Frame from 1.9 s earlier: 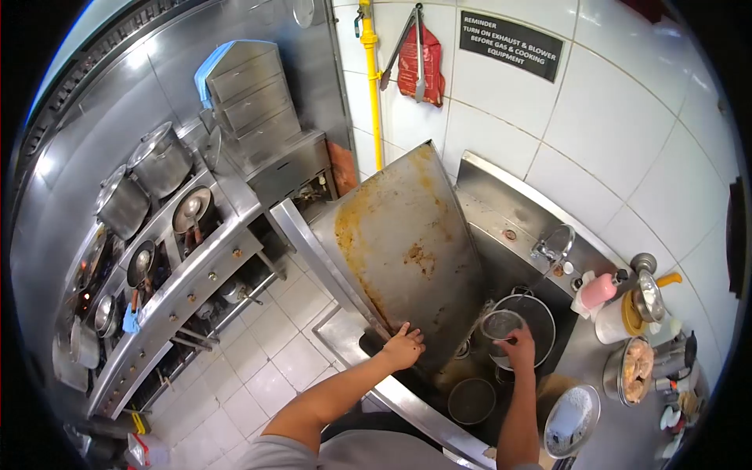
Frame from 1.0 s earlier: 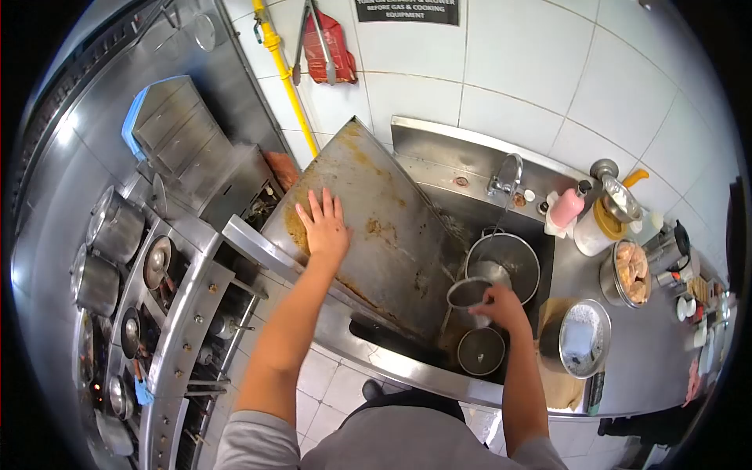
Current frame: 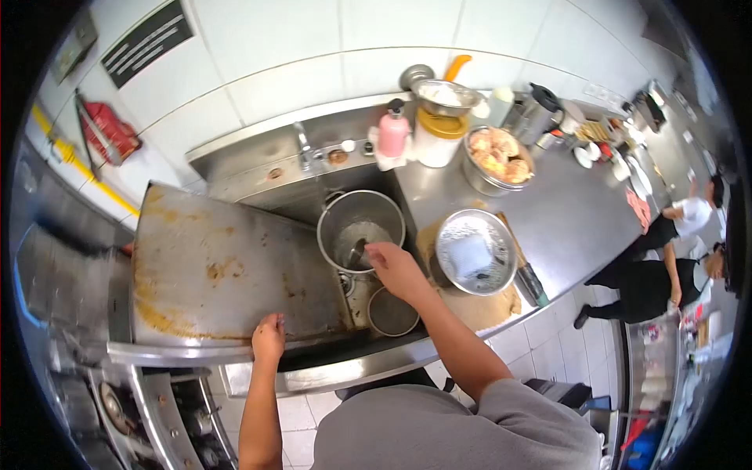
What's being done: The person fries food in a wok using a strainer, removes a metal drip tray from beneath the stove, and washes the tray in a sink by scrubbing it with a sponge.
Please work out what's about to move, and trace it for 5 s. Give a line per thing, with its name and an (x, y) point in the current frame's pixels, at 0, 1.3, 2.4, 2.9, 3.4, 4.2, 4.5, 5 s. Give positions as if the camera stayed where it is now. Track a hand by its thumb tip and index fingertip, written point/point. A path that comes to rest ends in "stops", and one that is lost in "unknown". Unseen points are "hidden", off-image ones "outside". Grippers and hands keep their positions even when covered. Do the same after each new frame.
small steel saucepan with red handle: (361, 248) (328, 244) stops
blue-white sponge with green scouring pad: (469, 255) (207, 289) (159, 208) (206, 275) (201, 219) (198, 248) (182, 322) (151, 235)
left hand: (280, 322)/(280, 312) (141, 293)/(137, 283) (128, 295)/(127, 297) (129, 291)/(127, 291) (128, 287)/(128, 288) (130, 288)/(128, 288) (127, 288)/(128, 289) (124, 294)/(127, 297)
right hand: (381, 256)/(377, 244) (210, 296)/(208, 273) (167, 213)/(166, 200) (211, 271)/(213, 261) (199, 230)/(202, 224) (194, 255)/(198, 251) (186, 314)/(183, 309) (154, 248)/(153, 242)

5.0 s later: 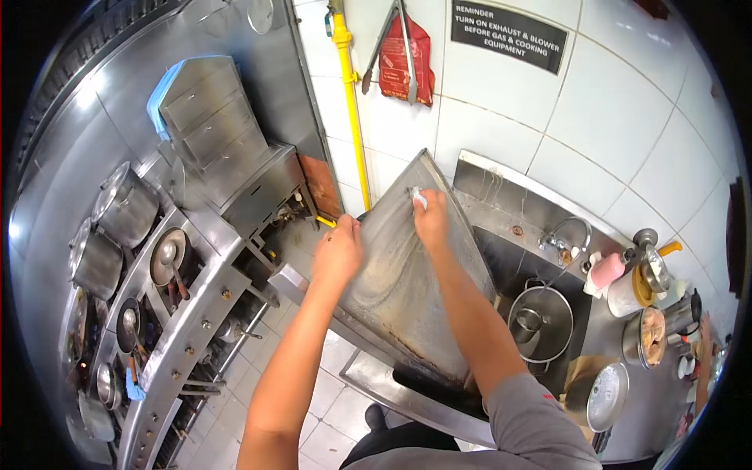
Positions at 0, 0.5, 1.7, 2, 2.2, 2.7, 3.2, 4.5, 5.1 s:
large metal drip tray: (411, 273) (401, 281) (407, 261) (413, 269) (410, 271) (413, 275) (422, 265) (423, 255) (419, 257)
blue-white sponge with green scouring pad: (418, 197) (332, 249) (431, 224) (403, 322) (435, 351) (430, 348) (469, 307) (393, 290) (451, 207)
left hand: (356, 224)/(352, 227) (303, 211)/(298, 195) (331, 221)/(326, 214) (334, 222)/(331, 216) (332, 224)/(330, 216) (337, 226)/(336, 216) (337, 222)/(335, 215) (335, 215)/(333, 214) (333, 215)/(332, 213)
right hand: (408, 210)/(411, 204) (354, 260)/(346, 244) (423, 234)/(427, 223) (411, 334)/(400, 328) (430, 353)/(431, 347) (426, 349)/(428, 342) (463, 309)/(465, 301) (406, 282)/(414, 276) (442, 214)/(447, 205)

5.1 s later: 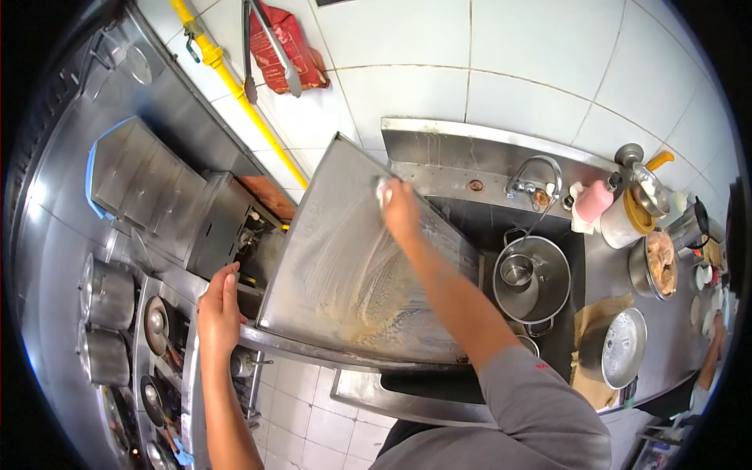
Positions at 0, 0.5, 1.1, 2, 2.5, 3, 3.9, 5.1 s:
large metal drip tray: (358, 264) (368, 257) (383, 270) (373, 239) (352, 240) (376, 235) (358, 229) (357, 287)
blue-white sponge with green scouring pad: (383, 190) (466, 268) (445, 297) (434, 296) (433, 302) (422, 284) (409, 181) (381, 182)
left hand: (231, 273)/(236, 266) (234, 273)/(240, 268) (192, 300)/(199, 271) (178, 313)/(152, 255) (146, 315)/(141, 249) (167, 310)/(149, 255) (148, 307)/(135, 246) (190, 367)/(187, 329)
right hand: (376, 202)/(378, 190) (458, 271)/(460, 265) (438, 297)/(444, 294) (431, 289)/(433, 288) (432, 299)/(438, 294) (422, 288)/(425, 286) (413, 185)/(418, 180) (374, 187)/(380, 174)

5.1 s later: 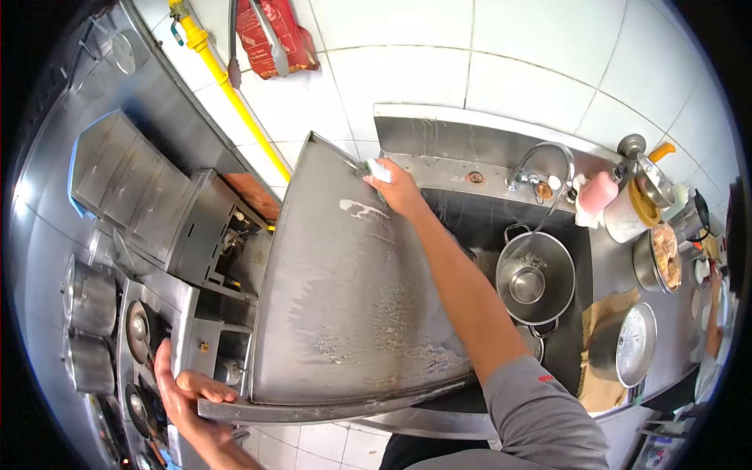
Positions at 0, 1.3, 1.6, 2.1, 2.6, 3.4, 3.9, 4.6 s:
large metal drip tray: (350, 288) (242, 294) (238, 309) (310, 282) (366, 284) stops
blue-white sponge with green scouring pad: (375, 170) (449, 189) (423, 216) (447, 349) (452, 354) (443, 356) (411, 369) (389, 372)
right hand: (366, 176)/(374, 162) (440, 188)/(442, 180) (417, 226)/(414, 227) (439, 355)/(446, 349) (451, 353)/(458, 350) (438, 355)/(442, 345) (406, 369)/(411, 356) (390, 373)/(396, 359)

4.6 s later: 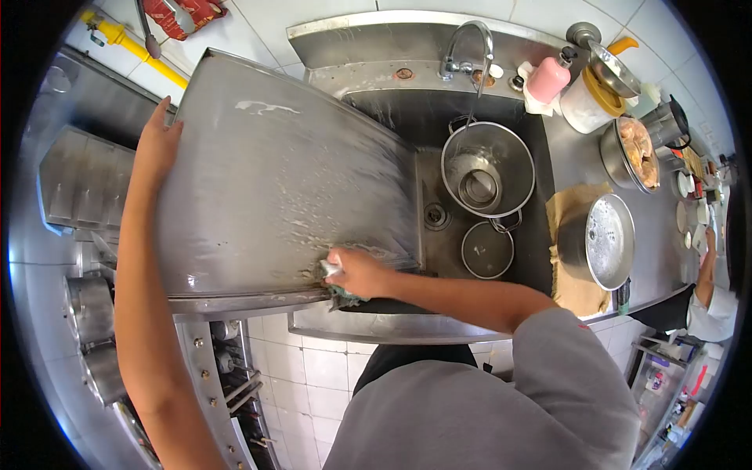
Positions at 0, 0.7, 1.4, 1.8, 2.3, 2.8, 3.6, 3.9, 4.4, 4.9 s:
large metal drip tray: (288, 190) (302, 198) (308, 192) (302, 194) (306, 190) (303, 189) (301, 176) (286, 182) (276, 203) (284, 202)
blue-white sponge with green scouring pad: (335, 277) (261, 288) (339, 238) (407, 185) (412, 165) (422, 162) (255, 247) (242, 93) (195, 202) (201, 96)
left hand: (179, 119)/(169, 95) (184, 146)/(173, 122) (194, 137)/(179, 118) (197, 136)/(192, 113) (202, 130)/(201, 111) (213, 117)/(213, 99) (181, 125)/(188, 140) (159, 239)/(149, 216) (122, 262)/(113, 244) (128, 270)/(122, 258)
right hand: (335, 277)/(340, 263) (274, 293)/(273, 278) (332, 263)/(337, 242) (389, 188)/(396, 177) (391, 163)/(394, 156) (412, 162)/(417, 157) (268, 260)/(254, 242) (231, 121)/(228, 100) (215, 214)/(192, 212) (209, 96)/(191, 102)

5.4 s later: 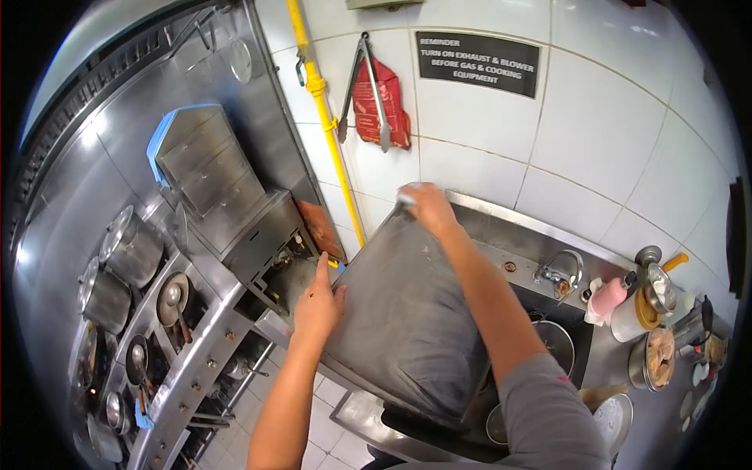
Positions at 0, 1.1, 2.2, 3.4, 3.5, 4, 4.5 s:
large metal drip tray: (405, 317) (342, 292) (424, 327) (401, 316) stops
small steel saucepan with red handle: (526, 376) (526, 376) (526, 376) (519, 360) (522, 359) (431, 294) (499, 281)
blue-white sponge with green scouring pad: (407, 197) (511, 282) (532, 387) hidden hidden hidden (395, 283)
left hand: (344, 289)/(320, 253) (174, 255)/(165, 212) (419, 295)/(414, 267) (456, 401)/(464, 391) (457, 400)/(465, 393) (427, 342)/(429, 327) (434, 289)/(435, 283)
right hand: (405, 212)/(399, 196) (502, 287)/(515, 276) (525, 388)/(529, 378) (522, 369)/(519, 369) (524, 370)/(523, 366) (433, 308)/(457, 287) (506, 300)/(515, 280)

